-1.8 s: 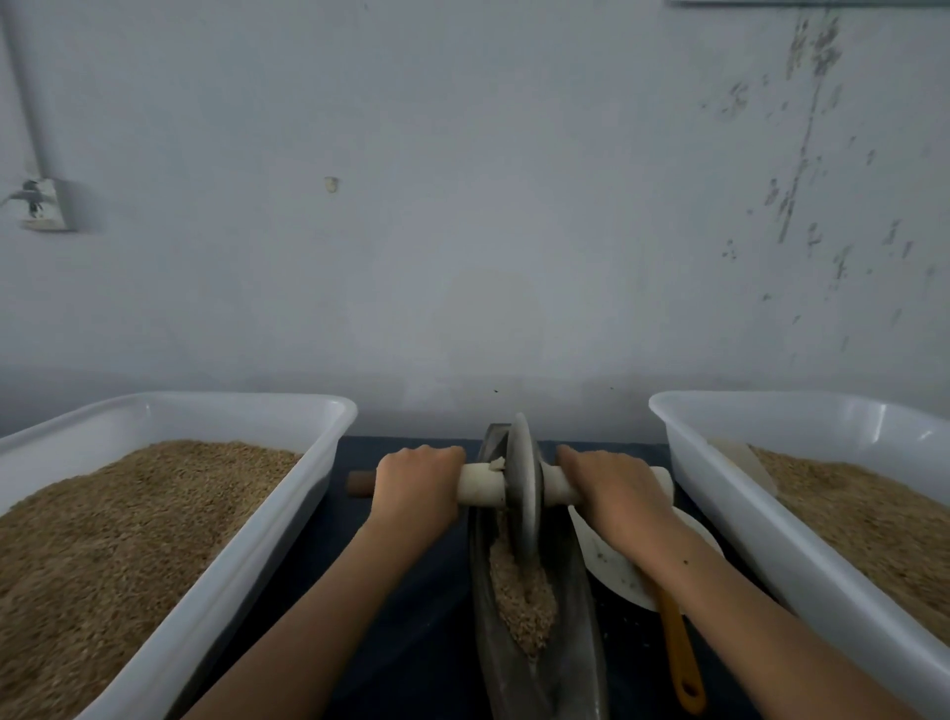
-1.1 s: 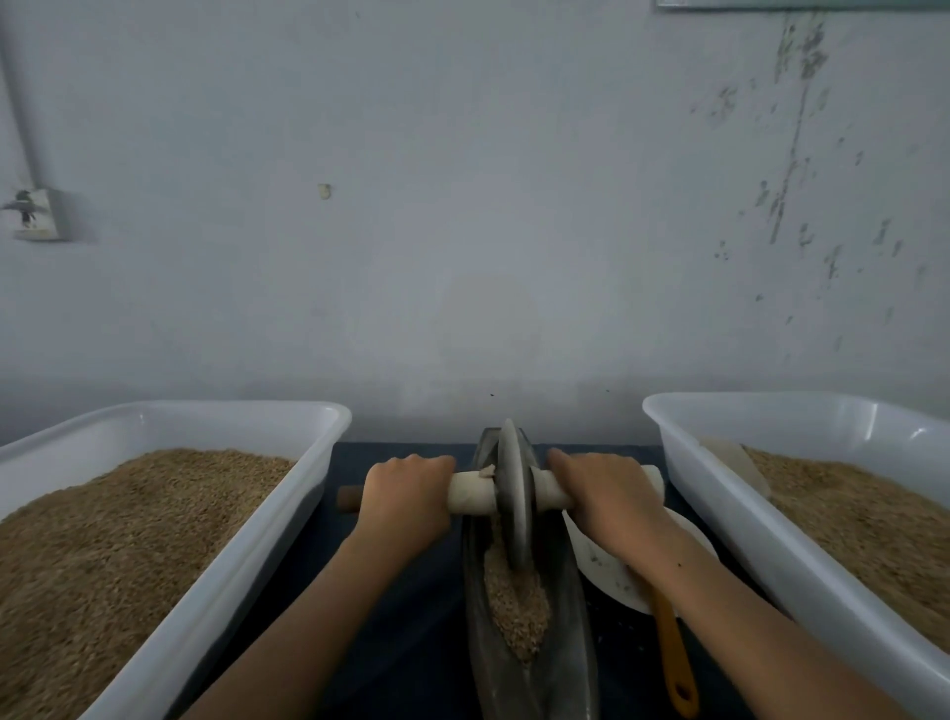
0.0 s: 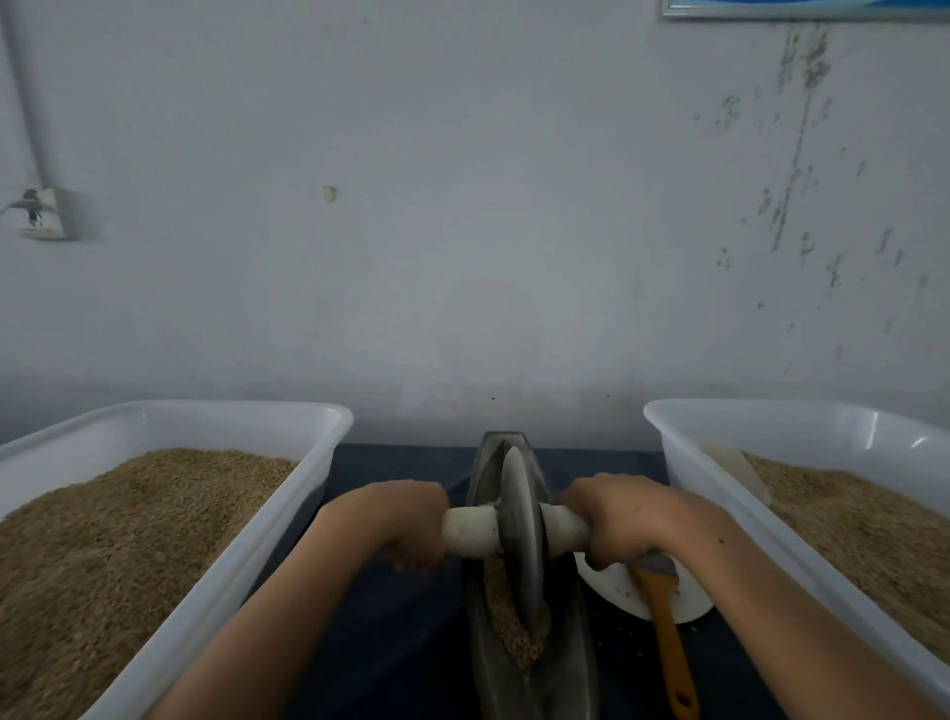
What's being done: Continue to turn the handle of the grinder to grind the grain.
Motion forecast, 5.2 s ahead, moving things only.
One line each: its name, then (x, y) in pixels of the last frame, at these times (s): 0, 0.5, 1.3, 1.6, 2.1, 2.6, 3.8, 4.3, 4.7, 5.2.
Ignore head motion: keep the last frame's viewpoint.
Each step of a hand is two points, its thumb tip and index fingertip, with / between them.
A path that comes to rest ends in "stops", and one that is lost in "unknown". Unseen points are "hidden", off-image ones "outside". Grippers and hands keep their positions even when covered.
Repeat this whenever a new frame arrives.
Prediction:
metal grinding wheel with axle handles: (521, 530) (517, 505) (519, 516) (517, 512) (520, 529) (517, 497) (519, 510) (517, 527) (519, 500) (517, 504)
left hand: (430, 565)/(424, 552) (444, 517)/(445, 488) (439, 543)/(434, 514) (437, 540)/(434, 512) (425, 568)/(420, 563) (440, 502)/(439, 477) (440, 521)/(437, 490) (435, 567)/(428, 554) (447, 502)/(446, 477) (441, 506)/(441, 480)
right hand: (590, 554)/(569, 532) (577, 508)/(558, 488) (583, 531)/(566, 512) (579, 516)/(560, 500) (592, 553)/(575, 531) (571, 497)/(561, 483) (581, 519)/(564, 508) (587, 543)/(573, 524) (571, 492)/(561, 484) (573, 501)/(557, 487)

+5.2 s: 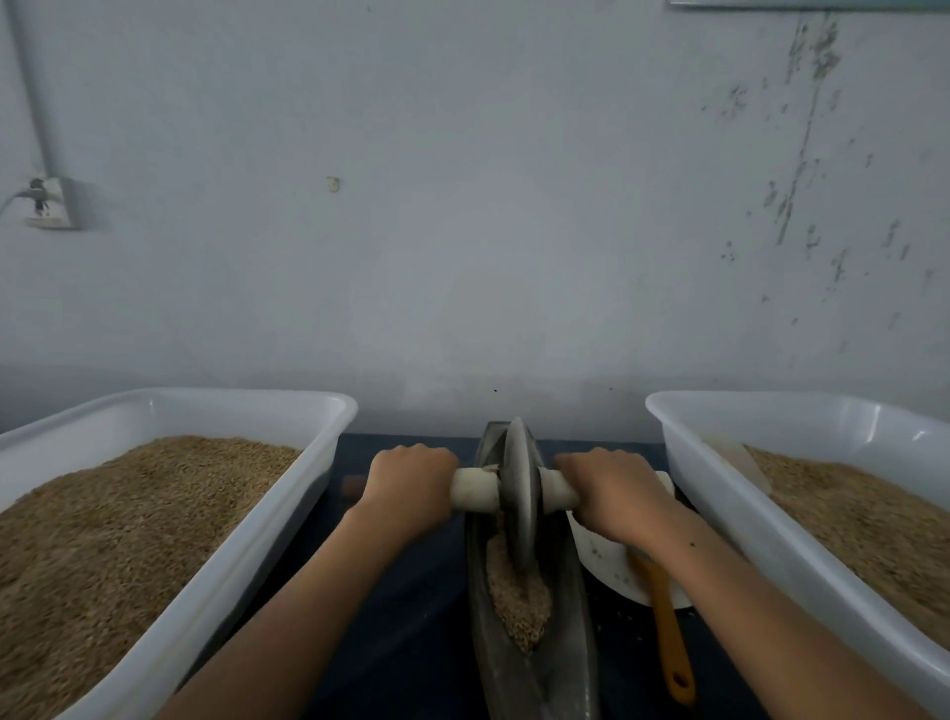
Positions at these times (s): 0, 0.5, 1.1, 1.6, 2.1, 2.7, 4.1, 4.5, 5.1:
metal grinding wheel with axle handles: (520, 491) (518, 513) (519, 513) (516, 485) (520, 488) (519, 492) (526, 507) (519, 488) (516, 481)
left hand: (444, 493)/(444, 468) (434, 551)/(430, 539) (430, 554)/(430, 535) (443, 490)/(444, 467) (445, 492)/(442, 470) (443, 503)/(441, 478) (445, 533)/(439, 501) (450, 491)/(448, 464) (452, 478)/(450, 460)
right hand: (575, 489)/(559, 476) (583, 527)/(571, 511) (586, 533)/(574, 514) (569, 481)/(556, 465) (568, 479)/(553, 466) (571, 490)/(553, 474) (584, 526)/(565, 505) (568, 483)/(555, 467) (567, 474)/(552, 454)

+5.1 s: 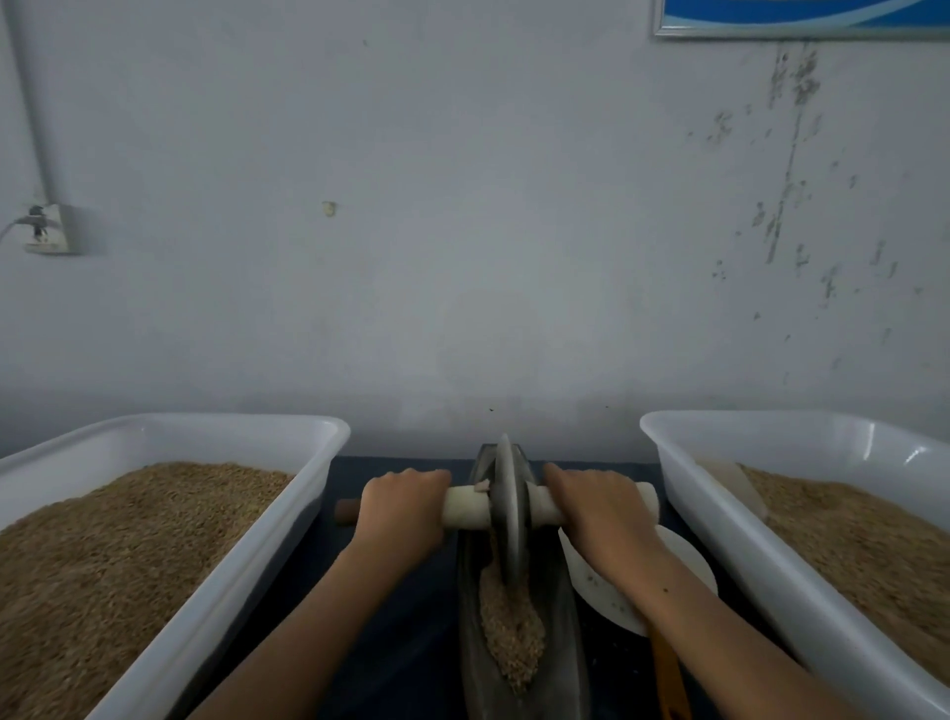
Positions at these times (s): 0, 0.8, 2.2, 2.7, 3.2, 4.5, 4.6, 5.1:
metal grinding wheel with axle handles: (509, 506) (509, 508) (513, 521) (515, 538) (512, 515) (513, 516) (512, 517) (512, 524)
left hand: (445, 503)/(442, 485) (445, 504)/(442, 484) (436, 532)/(433, 505) (431, 571)/(427, 544) (445, 520)/(447, 492) (447, 526)/(449, 496) (448, 527)/(450, 497) (438, 543)/(442, 509)
right hand: (561, 499)/(546, 478) (566, 502)/(550, 485) (563, 516)/(553, 503) (578, 555)/(567, 540) (556, 507)/(549, 494) (566, 508)/(555, 491) (566, 509)/(555, 491) (576, 524)/(554, 500)

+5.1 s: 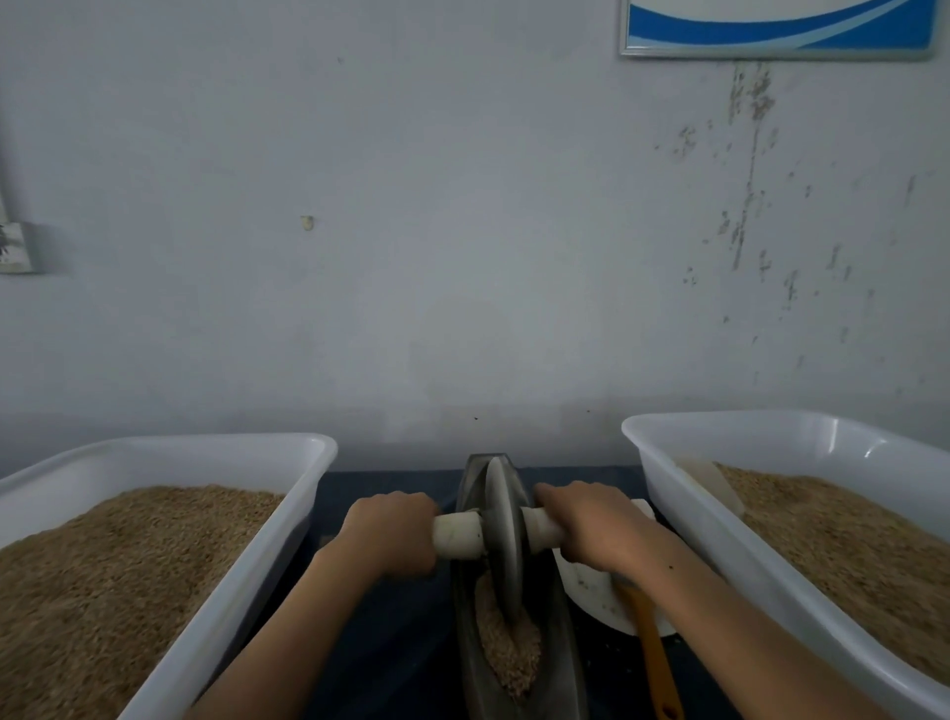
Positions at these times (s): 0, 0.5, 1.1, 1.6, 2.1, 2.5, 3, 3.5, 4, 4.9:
left hand: (431, 555)/(433, 522) (425, 575)/(426, 532) (430, 543)/(435, 511) (431, 541)/(438, 508) (423, 585)/(425, 540) (435, 535)/(434, 501) (427, 542)/(427, 512) (423, 578)/(422, 539) (435, 523)/(434, 501) (426, 572)/(425, 539)
right hand: (565, 530)/(543, 507) (566, 546)/(541, 516) (558, 516)/(538, 491) (558, 514)/(537, 484) (571, 562)/(544, 527) (555, 514)/(537, 491) (558, 522)/(540, 504) (571, 563)/(557, 545) (553, 513)/(540, 495) (571, 557)/(559, 538)

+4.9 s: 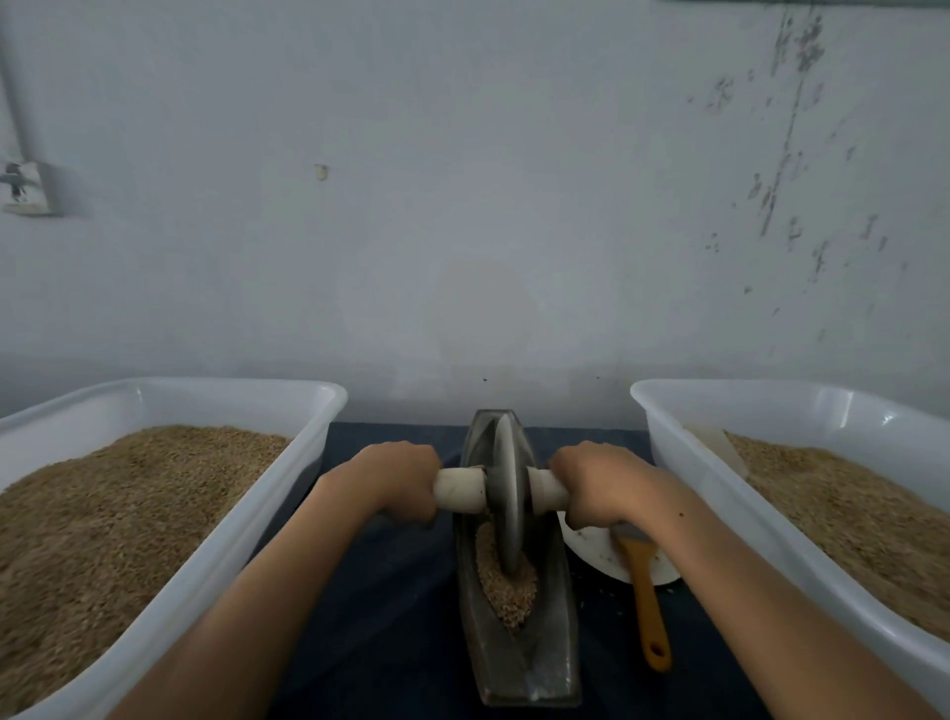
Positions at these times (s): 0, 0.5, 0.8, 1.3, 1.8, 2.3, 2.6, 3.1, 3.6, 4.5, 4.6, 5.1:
metal grinding wheel with axle handles: (508, 490) (505, 472) (511, 496) (509, 477) (507, 468) (510, 493) (506, 470) (508, 486) (508, 498) (506, 484) (507, 473) (511, 493)
left hand: (430, 515)/(429, 485) (440, 481)/(440, 455) (430, 526)/(426, 499) (436, 485)/(436, 462) (433, 467)/(435, 448) (422, 521)/(422, 493) (436, 465)/(439, 448) (425, 502)/(423, 475) (421, 529)/(420, 511) (429, 493)/(424, 467) (434, 469)/(434, 452) (426, 519)/(421, 503)
right hand: (571, 508)/(560, 491) (553, 464)/(544, 447) (570, 518)/(554, 497) (558, 484)/(549, 469) (554, 463)/(547, 454) (570, 516)/(559, 499) (557, 470)/(551, 461) (564, 496)/(552, 481) (571, 519)/(566, 500) (563, 485)/(546, 470) (557, 468)/(545, 454) (565, 512)/(552, 494)

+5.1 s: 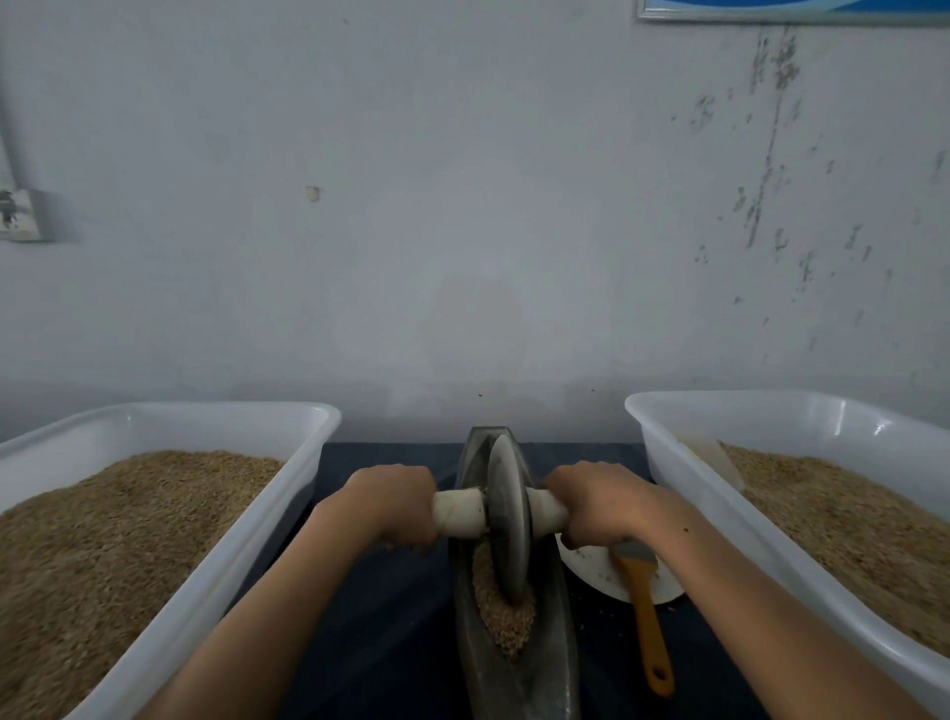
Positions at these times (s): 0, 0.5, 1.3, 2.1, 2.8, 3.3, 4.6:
left hand: (422, 542)/(417, 525) (425, 538)/(422, 511) (424, 551)/(419, 527) (424, 543)/(415, 530) (423, 547)/(416, 532) (425, 539)/(418, 516) (430, 508)/(428, 482)
right hand: (563, 530)/(550, 512) (560, 513)/(548, 499) (557, 527)/(546, 503) (566, 524)/(547, 503) (570, 538)/(554, 518) (568, 523)/(555, 504) (557, 493)/(544, 478)

